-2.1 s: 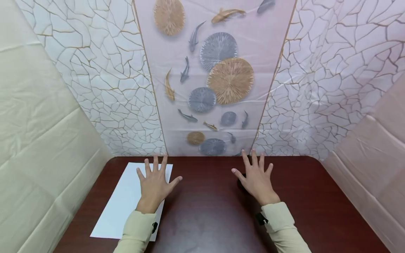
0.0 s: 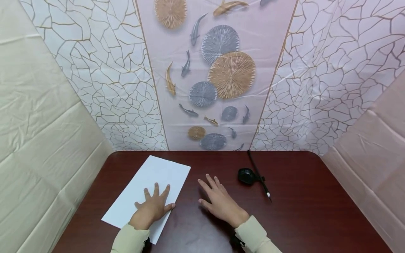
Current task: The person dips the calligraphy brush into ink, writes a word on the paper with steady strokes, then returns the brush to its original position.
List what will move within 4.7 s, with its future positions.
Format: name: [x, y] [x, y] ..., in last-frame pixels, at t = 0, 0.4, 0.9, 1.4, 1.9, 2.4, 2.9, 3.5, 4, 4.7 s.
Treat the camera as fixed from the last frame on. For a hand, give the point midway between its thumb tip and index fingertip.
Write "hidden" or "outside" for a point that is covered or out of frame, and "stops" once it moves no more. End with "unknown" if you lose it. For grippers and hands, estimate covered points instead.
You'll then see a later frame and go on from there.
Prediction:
white sheet of paper: [150, 195] [161, 194] [169, 192] [180, 191] [183, 193] [185, 196] [192, 204] [200, 212] [206, 214] [212, 215]
left hand: [177, 195] [185, 200] [185, 206] [186, 210] [186, 208] [182, 197] [181, 203] [184, 216] [191, 217] [196, 219]
right hand: [203, 189] [201, 190] [202, 187] [200, 192] [200, 194] [204, 197] [212, 207] [222, 215] [231, 219] [235, 217]

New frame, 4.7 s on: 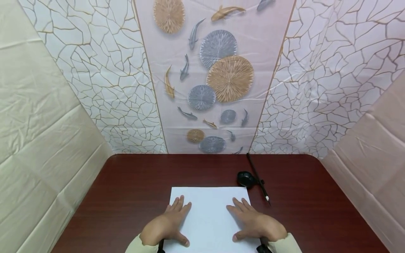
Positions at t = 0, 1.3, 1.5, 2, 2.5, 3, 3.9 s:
black calligraphy brush: [258, 177] [258, 177] [258, 177] [258, 177] [257, 177] [259, 175] [268, 154]
right hand: [234, 220] [243, 188] [253, 174] [259, 171] [260, 176] [262, 173] [268, 154]

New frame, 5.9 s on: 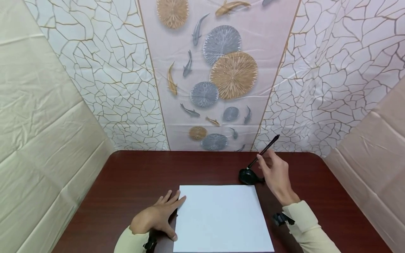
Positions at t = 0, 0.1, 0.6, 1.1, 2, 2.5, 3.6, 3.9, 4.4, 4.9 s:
black calligraphy brush: [263, 153] [262, 151] [234, 164] [212, 175] [209, 184] [209, 184] [211, 186] [211, 186] [212, 181] [215, 178]
right hand: [261, 156] [260, 155] [231, 167] [211, 177] [209, 185] [209, 187] [211, 189] [212, 189] [212, 182] [216, 180]

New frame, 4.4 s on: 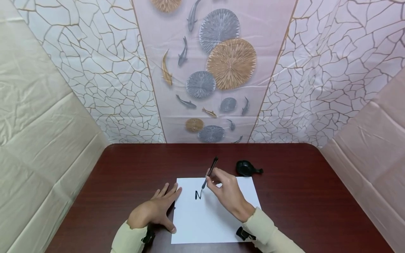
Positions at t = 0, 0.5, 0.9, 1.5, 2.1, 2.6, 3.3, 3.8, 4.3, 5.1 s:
black calligraphy brush: [209, 174] [212, 172] [215, 175] [215, 178] [214, 179] [214, 174] [220, 172] [222, 174] [220, 179] [226, 174]
right hand: [210, 176] [213, 174] [215, 177] [215, 181] [214, 183] [215, 177] [220, 174] [221, 177] [220, 182] [226, 175]

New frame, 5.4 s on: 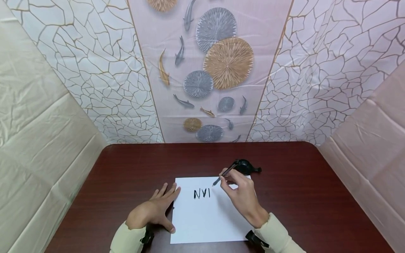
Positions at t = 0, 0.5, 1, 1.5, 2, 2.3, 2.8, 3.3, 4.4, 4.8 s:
black calligraphy brush: [225, 173] [227, 174] [227, 176] [227, 178] [227, 178] [227, 179] [227, 177] [229, 177] [228, 180] [233, 176]
right hand: [225, 176] [227, 177] [226, 179] [226, 179] [226, 180] [226, 182] [227, 179] [228, 179] [227, 182] [233, 176]

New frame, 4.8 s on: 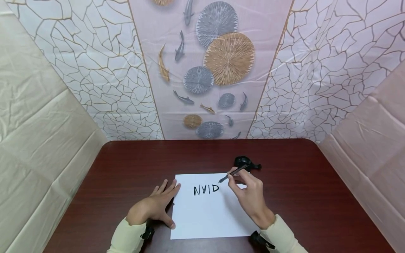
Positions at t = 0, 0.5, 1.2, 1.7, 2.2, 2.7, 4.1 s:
black calligraphy brush: [233, 174] [233, 174] [233, 177] [240, 171] [240, 171] [239, 175] [244, 176]
right hand: [233, 173] [234, 175] [234, 179] [239, 173] [239, 173] [239, 176] [244, 177]

